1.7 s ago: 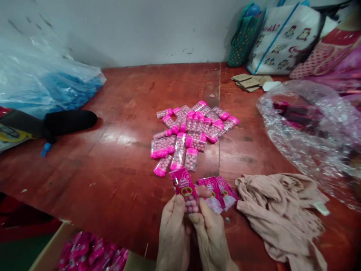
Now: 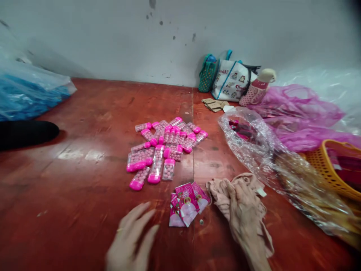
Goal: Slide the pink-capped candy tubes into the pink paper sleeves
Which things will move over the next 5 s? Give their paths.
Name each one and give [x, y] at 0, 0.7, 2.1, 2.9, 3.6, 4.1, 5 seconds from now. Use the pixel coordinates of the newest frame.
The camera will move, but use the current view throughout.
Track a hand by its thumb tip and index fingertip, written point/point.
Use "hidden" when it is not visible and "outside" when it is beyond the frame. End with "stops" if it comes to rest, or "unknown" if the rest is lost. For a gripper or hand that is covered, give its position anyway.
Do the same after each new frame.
pink printed sleeve: hidden hidden [188, 194] [184, 198] [172, 205] [175, 207] [170, 218]
pink-capped candy tube: [189, 141] [189, 141] [199, 166] stops
left hand: [163, 225]/[163, 207] [188, 208]/[194, 197] [178, 204]/[178, 191] [181, 196]/[181, 202] [171, 198]/[167, 197] [166, 202]/[161, 196] [165, 211]/[166, 223]
right hand: [231, 190]/[227, 189] [186, 147]/[185, 140] unknown

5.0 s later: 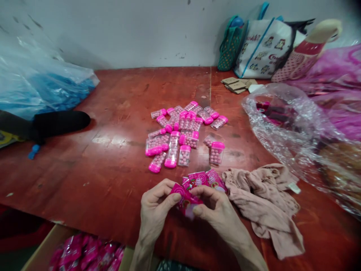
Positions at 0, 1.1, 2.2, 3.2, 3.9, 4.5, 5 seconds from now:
pink printed sleeve: [186, 200] [188, 192] [186, 194] [186, 193] [178, 195] [164, 188] [159, 188]
pink-capped candy tube: [217, 153] [217, 153] [217, 153] [217, 153] [217, 153] [216, 151] [195, 193]
left hand: [180, 194]/[182, 204] [181, 188]/[186, 191] [181, 191]/[189, 186] [183, 194]/[190, 190] [176, 188]/[179, 193] [158, 182]/[159, 181] [153, 183]/[156, 180]
right hand: [188, 207]/[189, 202] [190, 191]/[192, 191] [193, 190]/[192, 191] [193, 186]/[194, 196] [186, 190]/[188, 190] [210, 158]/[216, 152] [187, 200]/[194, 176]

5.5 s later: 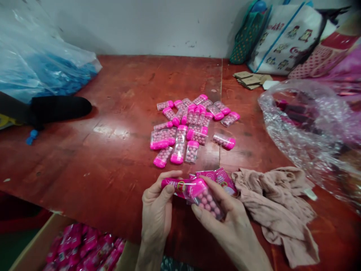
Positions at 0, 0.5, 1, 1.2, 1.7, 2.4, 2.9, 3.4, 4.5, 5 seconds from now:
pink printed sleeve: [178, 187] [178, 176] [187, 177] [188, 178] [176, 175] [188, 179] [185, 181] [189, 183] [193, 202] hidden
pink-capped candy tube: [204, 199] [200, 200] [200, 201] [200, 202] [190, 198] [194, 204] [192, 204] [196, 200] [197, 218] hidden
left hand: [173, 184]/[176, 180] [187, 180]/[175, 163] [190, 185]/[196, 189] [195, 186]/[199, 188] [190, 183]/[195, 182] [193, 189]/[201, 190] [186, 189]/[195, 190] [191, 191]/[202, 192] [189, 216]/[194, 208] unknown

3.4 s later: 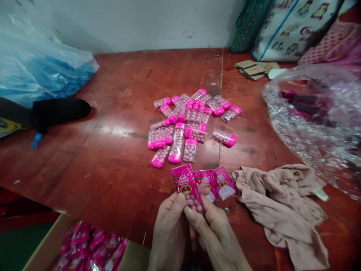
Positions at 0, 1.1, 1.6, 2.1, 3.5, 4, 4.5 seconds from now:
pink printed sleeve: [185, 184] [189, 204] hidden hidden hidden hidden hidden
pink-capped candy tube: [192, 202] [192, 224] hidden hidden hidden hidden hidden
pink printed sleeve: hidden hidden hidden [208, 199] [206, 190] [207, 184] [209, 198]
left hand: [186, 193]/[199, 193] [183, 220]/[190, 209] unknown
right hand: [187, 211]/[184, 217] [181, 230]/[184, 250] unknown

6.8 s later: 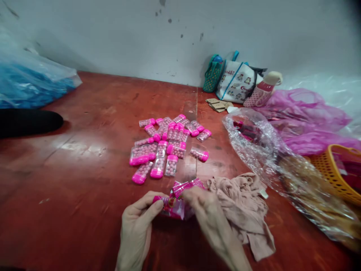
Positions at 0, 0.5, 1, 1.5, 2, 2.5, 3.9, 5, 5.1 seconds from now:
pink-capped candy tube: [199, 154] [199, 154] [196, 151] [174, 204] [180, 210] [182, 210] [181, 208] [177, 213] [177, 213]
pink printed sleeve: [170, 206] [149, 197] [149, 196] [148, 196] [159, 192] [166, 185] [167, 186] [171, 185] [171, 187]
left hand: [164, 202]/[163, 199] [142, 196]/[138, 193] [144, 196]/[139, 193] [142, 197]/[139, 193] [157, 189]/[149, 177] [172, 189]/[170, 178] [177, 198]/[182, 191] [174, 195]/[178, 200] [174, 196]/[179, 202]
right hand: [188, 189]/[185, 198] [207, 160]/[203, 156] [194, 150]/[202, 143] [177, 208]/[175, 188] [180, 222]/[177, 204] [187, 222]/[182, 205] [183, 224]/[191, 196] [182, 218]/[176, 208] [182, 219]/[177, 210]

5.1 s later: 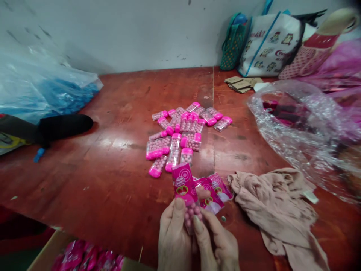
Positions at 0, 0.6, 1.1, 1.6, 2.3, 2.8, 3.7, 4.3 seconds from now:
pink-capped candy tube: [192, 212] [189, 212] [190, 212] [189, 210] [186, 212] [184, 214] [202, 212] [205, 218]
pink printed sleeve: [184, 184] [183, 182] [183, 185] [184, 190] [182, 188] [178, 190] [213, 196] [222, 204]
left hand: [187, 195]/[193, 200] [178, 194]/[190, 202] [184, 197]/[187, 203] [187, 196]/[198, 196] [182, 196]/[195, 193] [180, 198]/[194, 197] [212, 216]/[204, 202] [215, 225]/[202, 194]
right hand: [197, 219]/[192, 208] [194, 216]/[187, 214] [192, 219]/[189, 212] [189, 218]/[185, 216] [188, 216]/[181, 216] [187, 218]/[182, 215] [204, 198]/[204, 205] [204, 202]/[204, 214]

